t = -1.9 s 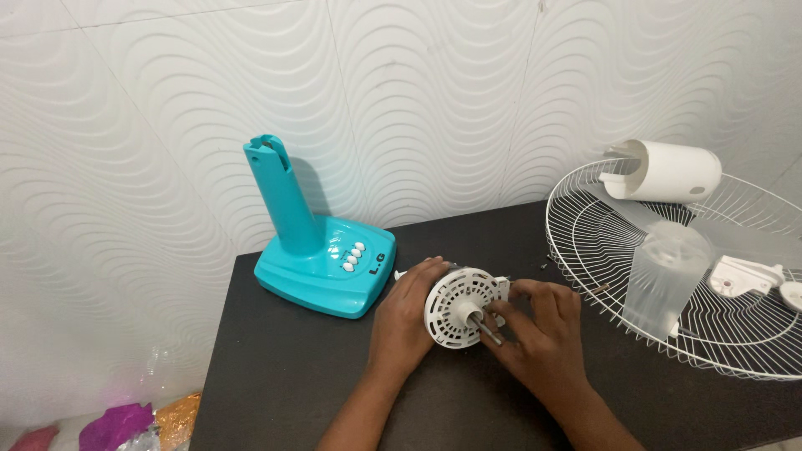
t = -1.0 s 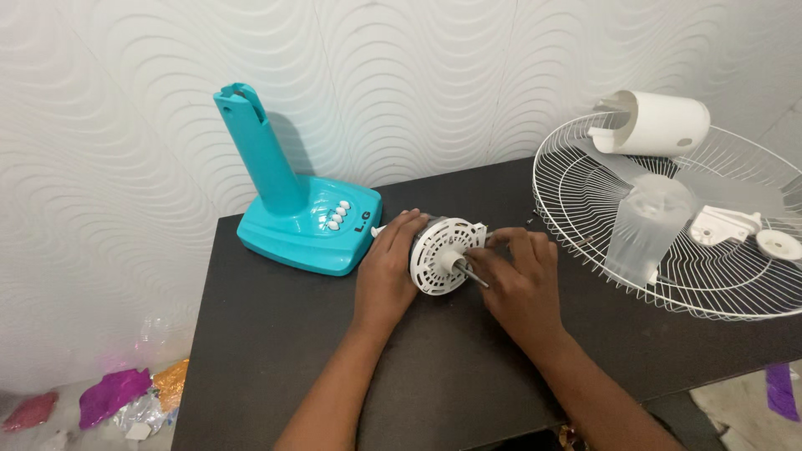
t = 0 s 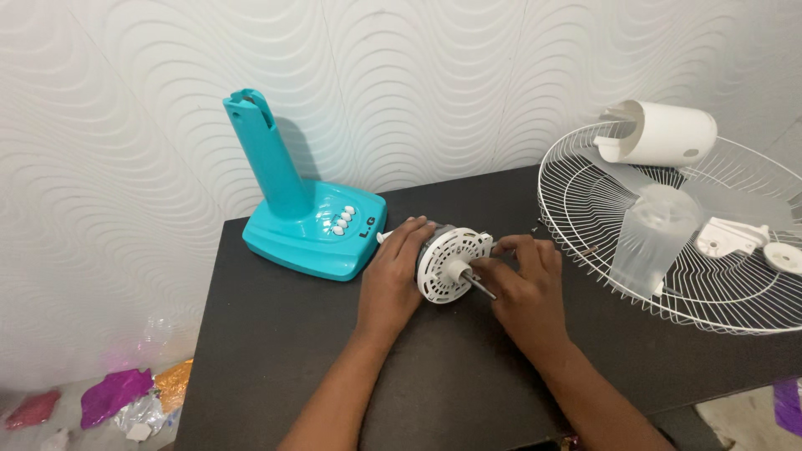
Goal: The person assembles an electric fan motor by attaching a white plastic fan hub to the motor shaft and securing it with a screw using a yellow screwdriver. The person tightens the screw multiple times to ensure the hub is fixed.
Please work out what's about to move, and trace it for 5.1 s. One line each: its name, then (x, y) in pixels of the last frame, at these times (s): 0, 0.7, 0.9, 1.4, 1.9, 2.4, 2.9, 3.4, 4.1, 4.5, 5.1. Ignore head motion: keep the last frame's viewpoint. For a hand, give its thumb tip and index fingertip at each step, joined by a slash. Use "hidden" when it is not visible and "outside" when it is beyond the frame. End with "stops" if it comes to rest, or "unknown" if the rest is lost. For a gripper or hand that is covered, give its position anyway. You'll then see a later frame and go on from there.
yellow screwdriver: hidden hidden hidden hidden (528, 316) (525, 311) (526, 306) (514, 313) (507, 313) (503, 306) (506, 305)
left hand: (432, 267)/(430, 223) (431, 267)/(431, 225) (430, 268)/(433, 225) (430, 268)/(432, 225) (430, 269)/(431, 228) (432, 270)/(429, 228) (430, 274)/(427, 229) (430, 274)/(429, 230) (429, 276)/(433, 235) stops
right hand: (478, 276)/(475, 263) (475, 277)/(476, 263) (472, 277)/(476, 263) (472, 277)/(479, 264) (504, 276)/(512, 256) (532, 320)/(529, 305) (530, 311)/(528, 313) (509, 324)/(512, 300) (508, 326)/(503, 297) (510, 315)/(507, 301) (517, 318)/(518, 305)

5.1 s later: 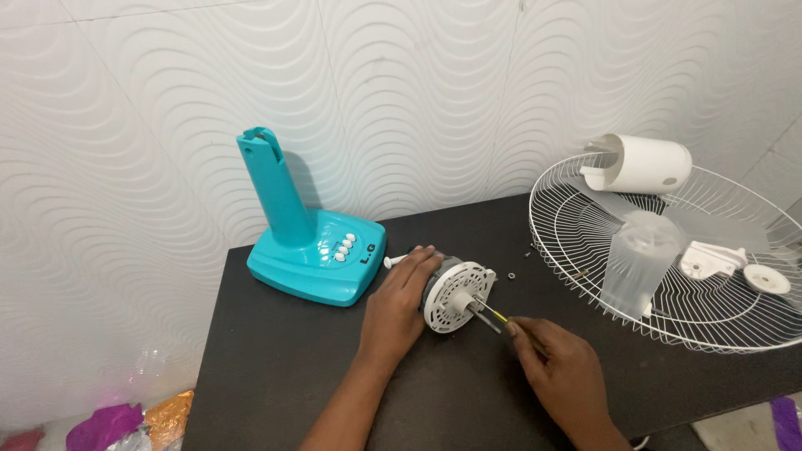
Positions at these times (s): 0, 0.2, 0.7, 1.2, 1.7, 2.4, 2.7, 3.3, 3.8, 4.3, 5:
right hand: (514, 333)/(514, 321) (514, 341)/(522, 317) (504, 319)/(507, 313) (508, 328)/(513, 313) (503, 325)/(508, 316) (502, 326)/(509, 323) stops

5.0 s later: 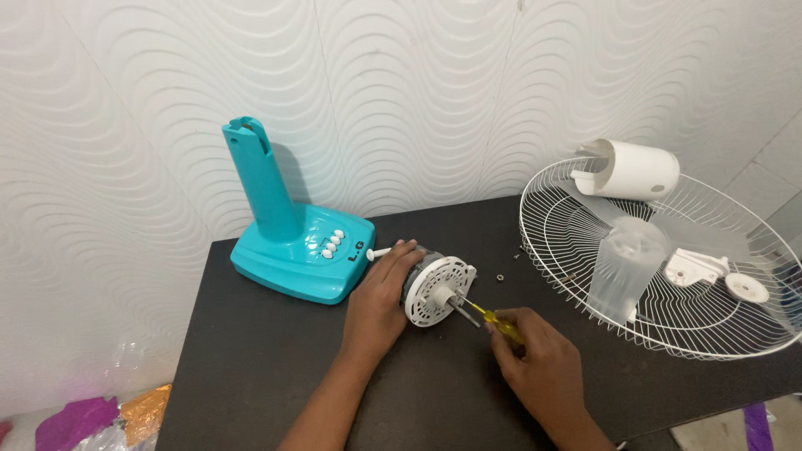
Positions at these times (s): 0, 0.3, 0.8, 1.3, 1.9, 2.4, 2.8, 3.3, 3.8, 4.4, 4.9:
yellow screwdriver: (490, 318) (490, 317) (488, 312) (489, 312) (480, 311) (482, 310) (478, 304) stops
left hand: (414, 290)/(419, 251) (411, 289)/(418, 252) (405, 289)/(417, 252) (401, 291)/(414, 255) (400, 291)/(415, 257) (406, 290)/(414, 257) (405, 293)/(416, 257) (403, 290)/(414, 256) (404, 291)/(414, 256) (423, 294)/(400, 249) (423, 292)/(404, 249)
right hand: (492, 330)/(502, 320) (493, 326)/(500, 318) (492, 326)/(498, 308) (491, 332)/(495, 302) (482, 315)/(478, 317) (484, 319)/(484, 304) (487, 323)/(481, 300) (481, 309)/(484, 303) (481, 303)/(478, 317) (480, 313)/(475, 286) (476, 313)/(470, 289)

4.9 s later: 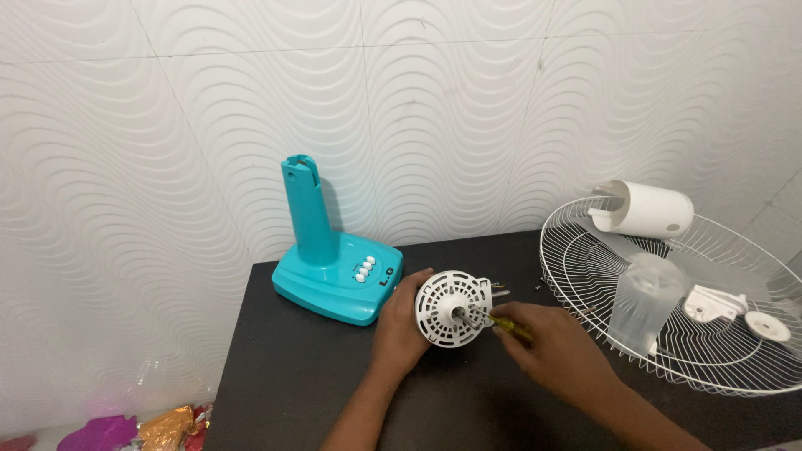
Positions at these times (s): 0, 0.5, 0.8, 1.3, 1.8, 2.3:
yellow screwdriver: (504, 324) (489, 316) (483, 317) (484, 312) (490, 317) (497, 317)
right hand: (497, 335)/(491, 313) (514, 339)/(490, 310) (510, 344)/(487, 317) (509, 335)/(483, 312) (494, 326)/(487, 312) (489, 322)/(487, 313)

